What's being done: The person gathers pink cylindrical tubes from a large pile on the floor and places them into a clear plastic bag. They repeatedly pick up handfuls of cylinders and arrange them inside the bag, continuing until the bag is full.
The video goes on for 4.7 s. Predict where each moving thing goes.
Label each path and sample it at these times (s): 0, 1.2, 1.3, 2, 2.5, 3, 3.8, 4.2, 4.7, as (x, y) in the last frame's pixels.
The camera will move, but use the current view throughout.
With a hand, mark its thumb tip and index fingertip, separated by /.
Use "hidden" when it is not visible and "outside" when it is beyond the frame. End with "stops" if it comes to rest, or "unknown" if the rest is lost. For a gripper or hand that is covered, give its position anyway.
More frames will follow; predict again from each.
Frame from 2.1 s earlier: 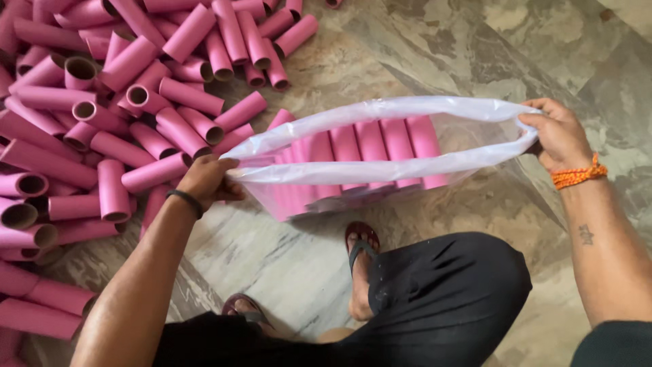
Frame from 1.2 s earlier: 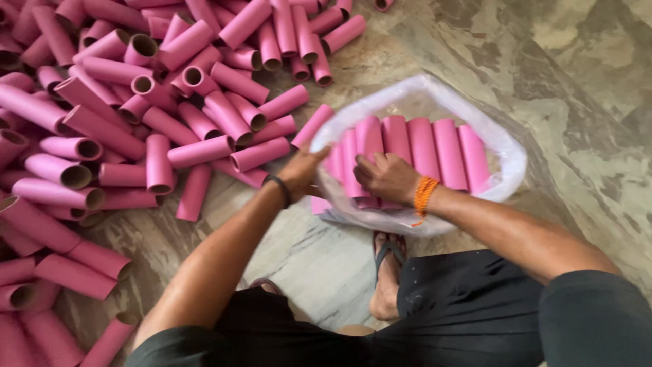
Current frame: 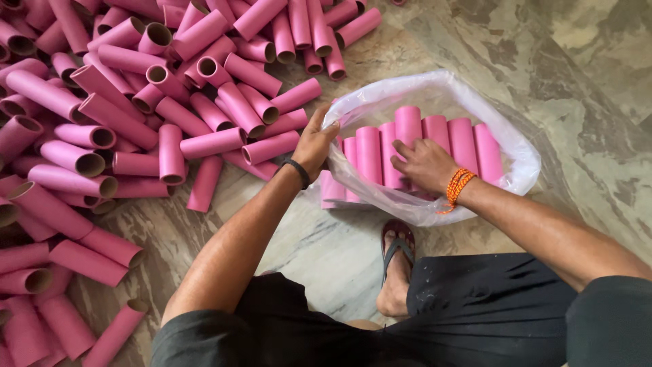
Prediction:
clear plastic bag: (428, 151) (421, 174) stops
bunch of pink tubes: hidden (165, 168) (165, 166) (200, 210) (147, 200) (171, 220) (198, 228) (218, 223) (180, 252)
bunch of pink tubes: hidden (273, 161) (277, 159) (249, 136) (234, 117) (230, 141) (227, 117) (218, 116) (236, 184)
left hand: (338, 124)/(337, 105) (181, 211)/(162, 187) (181, 197)/(164, 171) (196, 229)/(196, 226) (134, 219)/(105, 204) (163, 243)/(155, 232) (192, 249)/(198, 240) (213, 244)/(218, 238) (178, 274)/(176, 269)
right hand: (406, 171)/(394, 156) (249, 175)/(287, 149) (255, 169)/(282, 145) (266, 140)/(262, 141) (253, 112)/(248, 117) (242, 138)/(239, 140) (236, 139)/(242, 127) (226, 136)/(234, 131) (251, 188)/(253, 181)

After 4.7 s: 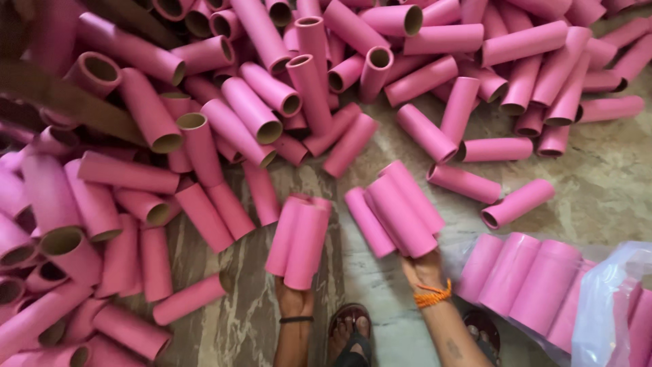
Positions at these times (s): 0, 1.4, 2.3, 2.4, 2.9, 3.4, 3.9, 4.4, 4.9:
clear plastic bag: (576, 301) (576, 301) (576, 301) (576, 301) (542, 274) (561, 261) (577, 259) (638, 290) (622, 288)
bunch of pink tubes: (298, 240) outside outside outside outside stops
bunch of pink tubes: (397, 209) (539, 334) outside outside outside stops
left hand: (291, 264)/(287, 253) (340, 303)/(350, 291) (595, 364)/(602, 334) outside (533, 171)/(493, 161) (570, 179)/(571, 160) (554, 172)/(552, 160) (546, 204)/(539, 183) (578, 226)/(570, 214)
right hand: (421, 231)/(417, 216) (520, 331)/(508, 312) outside outside outside outside outside outside outside

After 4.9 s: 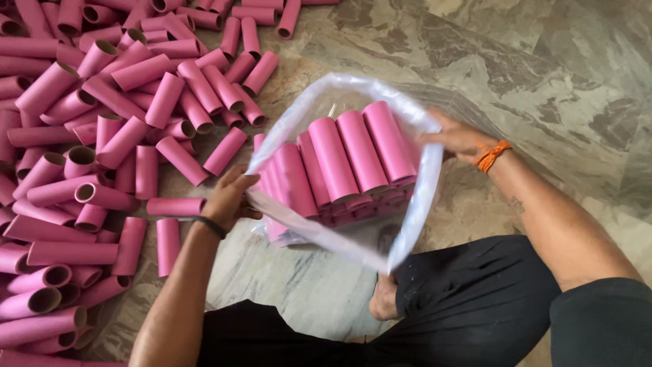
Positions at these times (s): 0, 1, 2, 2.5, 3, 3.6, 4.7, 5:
clear plastic bag: (344, 171) (340, 171) (338, 167) (345, 169) (340, 173) (376, 161) (376, 159) (373, 153)
bunch of pink tubes: (365, 151) (398, 151) (394, 150) (398, 150) (415, 155) (415, 155) hidden hidden
left hand: (246, 179)/(252, 172) (422, 196)/(425, 153) (389, 188)/(392, 153) (436, 180)/(434, 162) (257, 172)/(226, 161) (234, 164)/(235, 153) (264, 154)/(258, 133) (265, 153)/(251, 120)
right hand: (426, 129)/(420, 110) (453, 153)/(448, 126) (461, 130)/(456, 107) (458, 148)/(447, 120) (429, 129)/(424, 124) (519, 107)/(520, 103) (281, 198)/(267, 185) (281, 177)/(281, 165)

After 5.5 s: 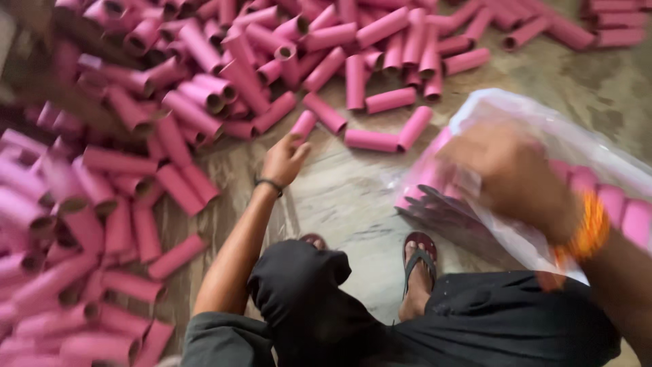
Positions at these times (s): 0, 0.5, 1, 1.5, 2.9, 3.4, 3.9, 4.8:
bunch of pink tubes: hidden hidden (205, 200) (209, 205) (232, 297) (262, 235) (232, 199) (232, 177)
bunch of pink tubes: hidden hidden (207, 106) (228, 150) (302, 192) (293, 196) (257, 122) (256, 122)
single pink tube: hidden hidden hidden hidden hidden hidden (313, 204) (353, 213)
left hand: (309, 152)/(303, 144) (248, 270)/(246, 266) (221, 231)/(190, 220) (222, 228)/(205, 222) (228, 321)/(228, 316) (256, 257)/(260, 252) (227, 230)/(225, 223) (239, 202)/(235, 202)

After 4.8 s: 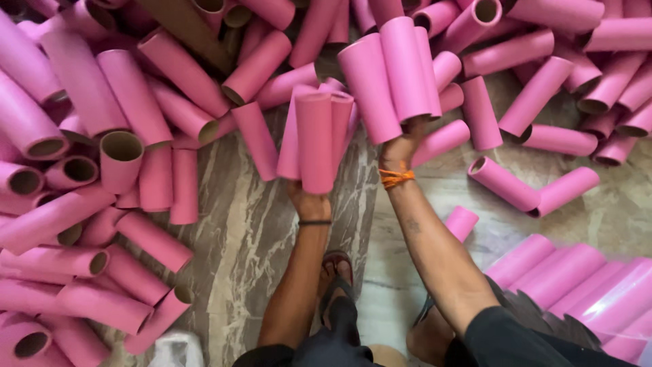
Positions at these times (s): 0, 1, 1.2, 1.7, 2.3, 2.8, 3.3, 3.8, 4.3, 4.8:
bunch of pink tubes: (314, 135) (283, 239) (270, 248) (271, 238) (275, 245) (274, 245) (279, 245) (368, 282) outside outside
bunch of pink tubes: (392, 80) (395, 125) (373, 111) (315, 122) (350, 134) (383, 118) (382, 217) (476, 274) outside outside
left hand: (310, 172)/(303, 167) (274, 273)/(267, 258) (287, 272)/(286, 257) (289, 246)/(295, 236) (291, 248)/(297, 238) (292, 249)/(297, 237) (289, 243)/(292, 229) (328, 257)/(330, 242) outside outside
right hand: (403, 121)/(413, 103) (405, 150)/(401, 136) (400, 132)/(397, 117) (319, 170)/(324, 152) (352, 165)/(370, 144) (378, 154)/(400, 142) (366, 221)/(360, 220) (473, 279)/(465, 264) outside outside

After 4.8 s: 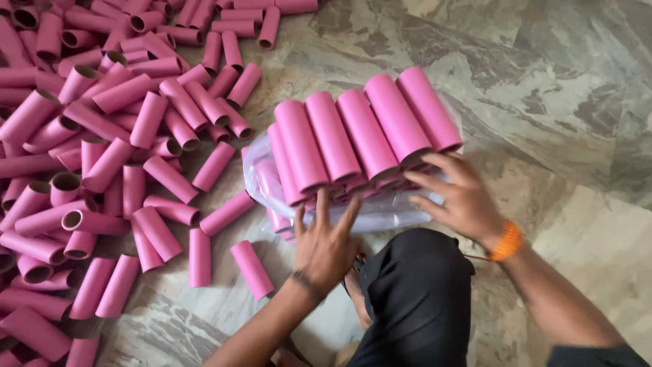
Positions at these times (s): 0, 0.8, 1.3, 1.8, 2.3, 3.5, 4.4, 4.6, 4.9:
clear plastic bag: (351, 183) (368, 169) (365, 142) (369, 142) (379, 146) (374, 141) (397, 155) (391, 151) (400, 149)
bunch of pink tubes: (311, 145) (322, 137) (322, 137) (322, 137) (315, 147) (313, 161) stops
bunch of pink tubes: (399, 120) (410, 120) (410, 120) (410, 120) (410, 120) (418, 130) (424, 134) (434, 132) (441, 141)
left hand: (357, 231)/(352, 193) (270, 125)/(266, 128) (277, 168)/(277, 159) (210, 162)/(220, 149) (241, 149)/(241, 141) (414, 176)/(408, 125) (480, 166)/(488, 145) (506, 160)/(500, 141) (505, 175)/(505, 159)
right hand: (419, 192)/(418, 173) (446, 75)/(455, 83) (474, 113)/(469, 116) (538, 92)/(549, 79) (348, 176)/(330, 154) (513, 106)/(540, 79) (528, 130)/(519, 112) (525, 134)/(518, 111) (522, 133)/(521, 110)

